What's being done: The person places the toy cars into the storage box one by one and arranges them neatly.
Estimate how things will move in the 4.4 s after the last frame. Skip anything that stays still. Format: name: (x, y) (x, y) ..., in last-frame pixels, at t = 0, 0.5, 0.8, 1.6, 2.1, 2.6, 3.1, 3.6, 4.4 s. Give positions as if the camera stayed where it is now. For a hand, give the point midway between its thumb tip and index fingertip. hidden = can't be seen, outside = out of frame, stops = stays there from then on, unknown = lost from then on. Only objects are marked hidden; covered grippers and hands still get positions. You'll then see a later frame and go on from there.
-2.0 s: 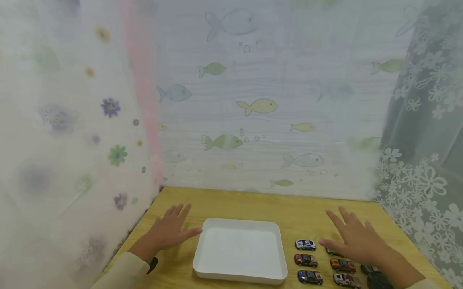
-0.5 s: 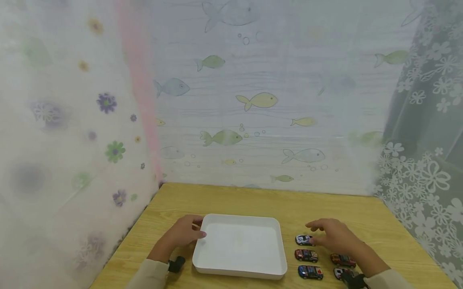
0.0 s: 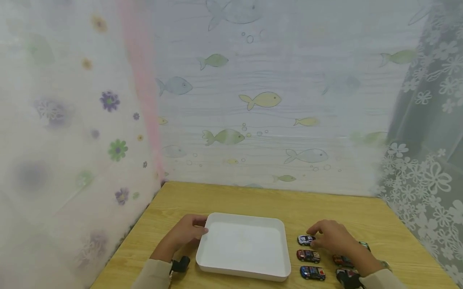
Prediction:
white and blue toy car: (307, 240) (305, 237) (300, 230) (272, 222) (255, 221) (241, 221) (229, 224) (224, 228) (222, 229)
right hand: (306, 240) (305, 238) (298, 233) (271, 224) (254, 224) (241, 224) (229, 226) (224, 229) (221, 230)

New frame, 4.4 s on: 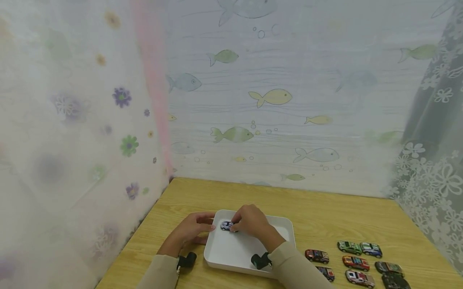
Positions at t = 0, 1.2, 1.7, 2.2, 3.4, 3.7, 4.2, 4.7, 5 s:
right hand: (229, 227) (251, 221) (272, 224) (291, 229) (308, 247) (310, 252) (311, 255) (310, 252) (309, 248)

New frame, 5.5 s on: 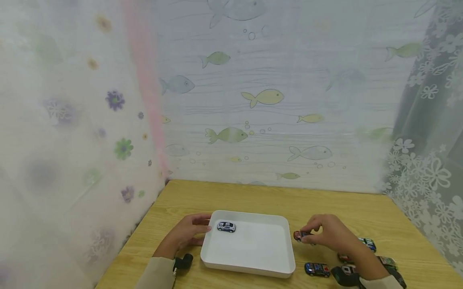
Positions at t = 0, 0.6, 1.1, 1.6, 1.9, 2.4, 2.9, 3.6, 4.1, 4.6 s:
red and black toy car: (304, 235) (290, 229) (278, 226) (266, 227) (259, 227) (248, 228) (239, 230) (229, 233) (225, 238) (226, 240)
right hand: (298, 236) (286, 229) (273, 228) (261, 229) (255, 227) (244, 229) (234, 230) (225, 234) (220, 237) (221, 237)

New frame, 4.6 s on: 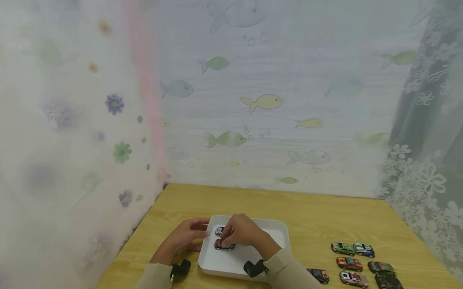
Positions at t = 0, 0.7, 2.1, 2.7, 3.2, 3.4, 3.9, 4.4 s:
dark blue toy car: (318, 275) (318, 275) (318, 275) (317, 275) (315, 275) (315, 275) (313, 268) (300, 255)
right hand: (219, 242) (260, 242) (311, 266) (314, 274) (315, 277) (313, 275) (312, 270) (298, 258)

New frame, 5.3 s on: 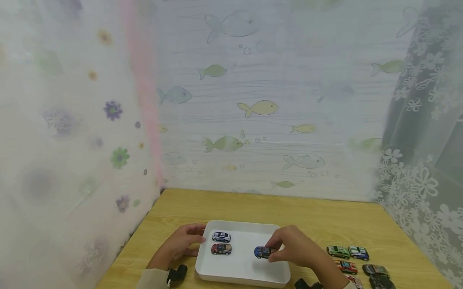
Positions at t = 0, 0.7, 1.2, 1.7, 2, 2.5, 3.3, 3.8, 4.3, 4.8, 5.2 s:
dark blue toy car: (265, 252) (243, 252) (231, 256) (224, 257) (220, 259) stops
right hand: (264, 256) (244, 255) (232, 258) (224, 259) (221, 260) (221, 264) (220, 264) (230, 253) (257, 244) (290, 234) (317, 229)

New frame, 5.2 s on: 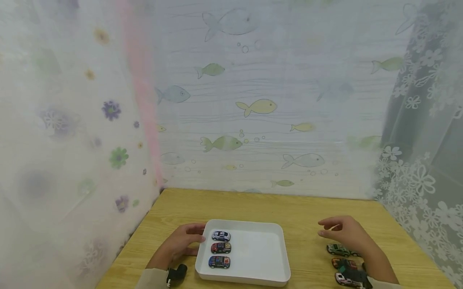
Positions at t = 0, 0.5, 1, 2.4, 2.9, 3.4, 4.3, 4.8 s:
green toy car: (338, 250) (338, 250) (338, 249) (317, 246) (310, 244) (299, 240) (281, 225) (267, 228)
right hand: (317, 228) (336, 238) (336, 245) (317, 245) (309, 244) (298, 241) (280, 228) (266, 229)

